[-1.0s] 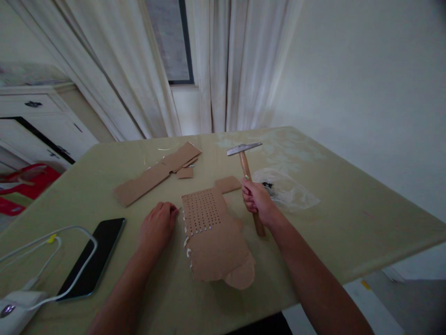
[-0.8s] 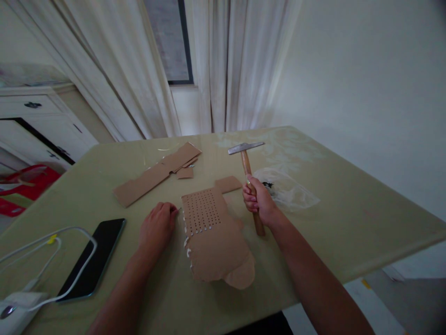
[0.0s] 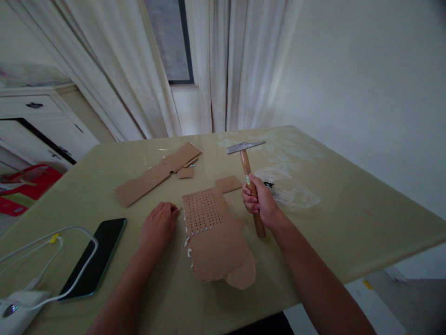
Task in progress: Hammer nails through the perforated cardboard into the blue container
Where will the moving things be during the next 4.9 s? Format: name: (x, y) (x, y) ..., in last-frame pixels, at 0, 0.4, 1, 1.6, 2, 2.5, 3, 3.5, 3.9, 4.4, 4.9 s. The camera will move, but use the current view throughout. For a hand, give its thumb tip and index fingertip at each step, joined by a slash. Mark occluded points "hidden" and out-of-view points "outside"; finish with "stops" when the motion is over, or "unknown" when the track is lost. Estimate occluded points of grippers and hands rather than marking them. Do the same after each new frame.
wooden-handled hammer: (247, 168) (247, 169) (248, 168) (249, 167) (247, 167) (247, 167) (247, 167) (245, 168) (243, 170) (245, 180) (248, 201)
small metal nail: hidden hidden (171, 196) (210, 219) (208, 218) (209, 218) (209, 219) (211, 219) (213, 220) (216, 218) (220, 219)
left hand: (175, 211)/(175, 214) (176, 209)/(176, 213) (167, 195)/(169, 194) (208, 220)/(208, 221) (208, 220)/(208, 221) (208, 220)/(211, 220) (208, 221)/(211, 221) (209, 222)/(212, 221) (212, 223)/(214, 223) (215, 221)/(217, 223) (216, 222)/(220, 221)
right hand: (246, 172)/(250, 193) (246, 172)/(250, 193) (247, 171)/(250, 193) (248, 170)/(251, 192) (246, 171)/(249, 194) (246, 171)/(249, 194) (246, 171)/(249, 194) (244, 171)/(248, 194) (242, 173)/(247, 195) (252, 188)/(270, 211) (261, 215)/(292, 235)

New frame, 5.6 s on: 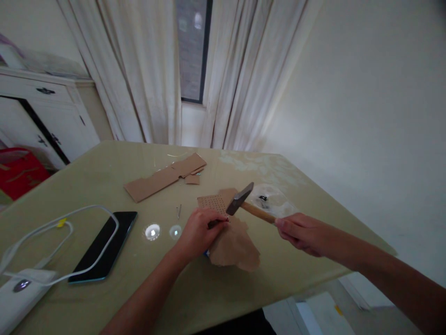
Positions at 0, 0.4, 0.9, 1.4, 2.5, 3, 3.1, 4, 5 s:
wooden-handled hammer: (256, 211) (256, 210) (253, 217) (256, 212) (261, 206) (261, 203) (255, 212) (249, 222) (308, 196)
left hand: (225, 221)/(228, 222) (226, 222)/(228, 223) (227, 223)/(230, 223) (226, 223)/(229, 223) (231, 232)/(229, 221) (230, 233)/(228, 219) (230, 233)/(228, 221) (230, 232)/(229, 222) (202, 201)/(206, 203)
right hand: (271, 217)/(290, 237) (269, 217)/(289, 235) (265, 222)/(286, 238) (269, 215)/(287, 236) (276, 213)/(293, 235) (273, 209)/(292, 233) (268, 217)/(288, 238) (262, 225)/(282, 245) (305, 211)/(289, 225)

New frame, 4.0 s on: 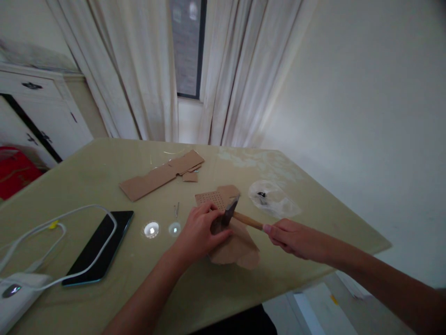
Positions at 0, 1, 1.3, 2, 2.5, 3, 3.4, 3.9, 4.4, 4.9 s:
wooden-handled hammer: (247, 221) (307, 193) (307, 205) (306, 210) (296, 201) (296, 200) (294, 196) (290, 192) (311, 190) (307, 198)
left hand: (228, 231)/(227, 220) (199, 200)/(204, 201) (182, 199)/(178, 195) (183, 204)/(187, 204) (180, 209)/(187, 206) (181, 207)/(187, 204) (182, 206)/(187, 205) (181, 205)/(183, 207) (180, 202)/(182, 205) (197, 239)/(194, 224)
right hand: (261, 223)/(281, 242) (304, 208)/(288, 222) (299, 219)/(283, 230) (300, 221)/(282, 230) (283, 206)/(276, 221) (283, 203)/(276, 219) (275, 194)/(277, 215) (272, 195)/(280, 217) (282, 194)/(279, 219) (282, 202)/(283, 227)

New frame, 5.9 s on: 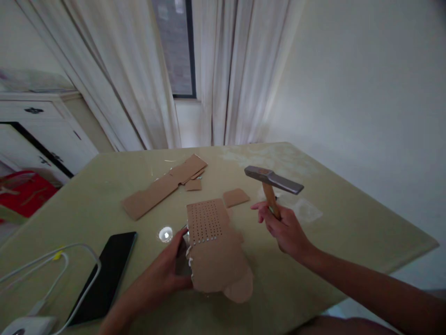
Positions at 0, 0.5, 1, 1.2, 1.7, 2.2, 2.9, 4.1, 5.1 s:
wooden-handled hammer: (271, 198) (265, 208) (268, 207) (268, 210) (260, 214) (256, 216) (254, 215) stops
small metal nail: hidden (192, 219) (212, 223) (216, 225) (218, 227) (219, 230) stops
left hand: (196, 281)/(195, 229) (190, 208)/(192, 203) (206, 224)/(210, 223) (211, 225)/(214, 225) (212, 227)/(221, 226) stops
right hand: (259, 204)/(254, 213) (267, 219)/(253, 229) (270, 218)/(255, 230) (271, 222)/(256, 231) (264, 224)/(252, 234) (259, 227)/(247, 236) (258, 226)/(246, 237) (256, 224)/(246, 235) (256, 222)/(245, 233)

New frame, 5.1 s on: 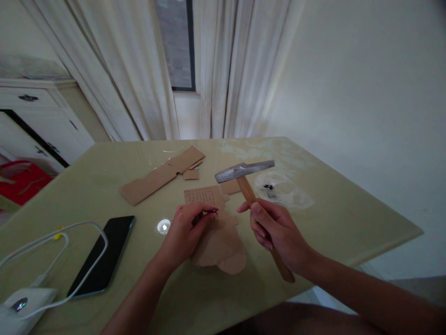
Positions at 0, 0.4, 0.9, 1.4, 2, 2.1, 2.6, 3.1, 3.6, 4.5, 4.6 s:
wooden-handled hammer: (249, 195) (248, 194) (240, 208) (240, 204) (240, 206) (241, 203) (242, 200) (239, 206) (241, 203) (239, 207) (238, 214)
left hand: (212, 212)/(217, 211) (211, 213)/(217, 212) (214, 213)/(216, 215) (214, 215)/(216, 216) (214, 215)/(215, 217) (214, 215)/(216, 216) (215, 215)/(216, 216) (215, 216)/(217, 218) (216, 217)/(217, 217) (222, 224)/(216, 212) (222, 227)/(216, 207)
right hand: (251, 202)/(240, 214) (250, 201)/(240, 214) (250, 215)/(262, 235) (251, 211)/(260, 232) (252, 211)/(260, 231) (252, 210)/(259, 229) (253, 208)/(259, 227) (251, 212)/(263, 231) (254, 210)/(263, 228) (250, 214)/(262, 233) (249, 218)/(260, 236)

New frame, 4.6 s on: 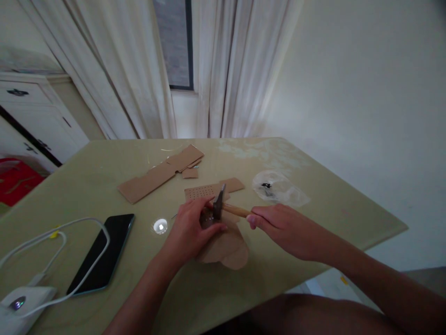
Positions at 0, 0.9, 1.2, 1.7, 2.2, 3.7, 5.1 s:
wooden-handled hammer: (238, 211) (243, 193) (242, 193) (236, 216) (241, 202) (245, 201) (242, 210)
small metal nail: hidden (179, 212) (179, 212) (178, 208) (190, 191) (219, 208) (221, 211)
left hand: (222, 224)/(215, 205) (171, 192)/(170, 194) (174, 212)/(172, 214) (169, 211)/(171, 213) (185, 191)/(182, 191) (217, 211)/(219, 213) (218, 213)/(220, 214)
right hand: (249, 214)/(259, 232) (253, 200)/(253, 217) (252, 201)/(252, 219) (245, 219)/(259, 235) (252, 209)/(253, 224) (254, 209)/(255, 223) (251, 215)/(264, 233)

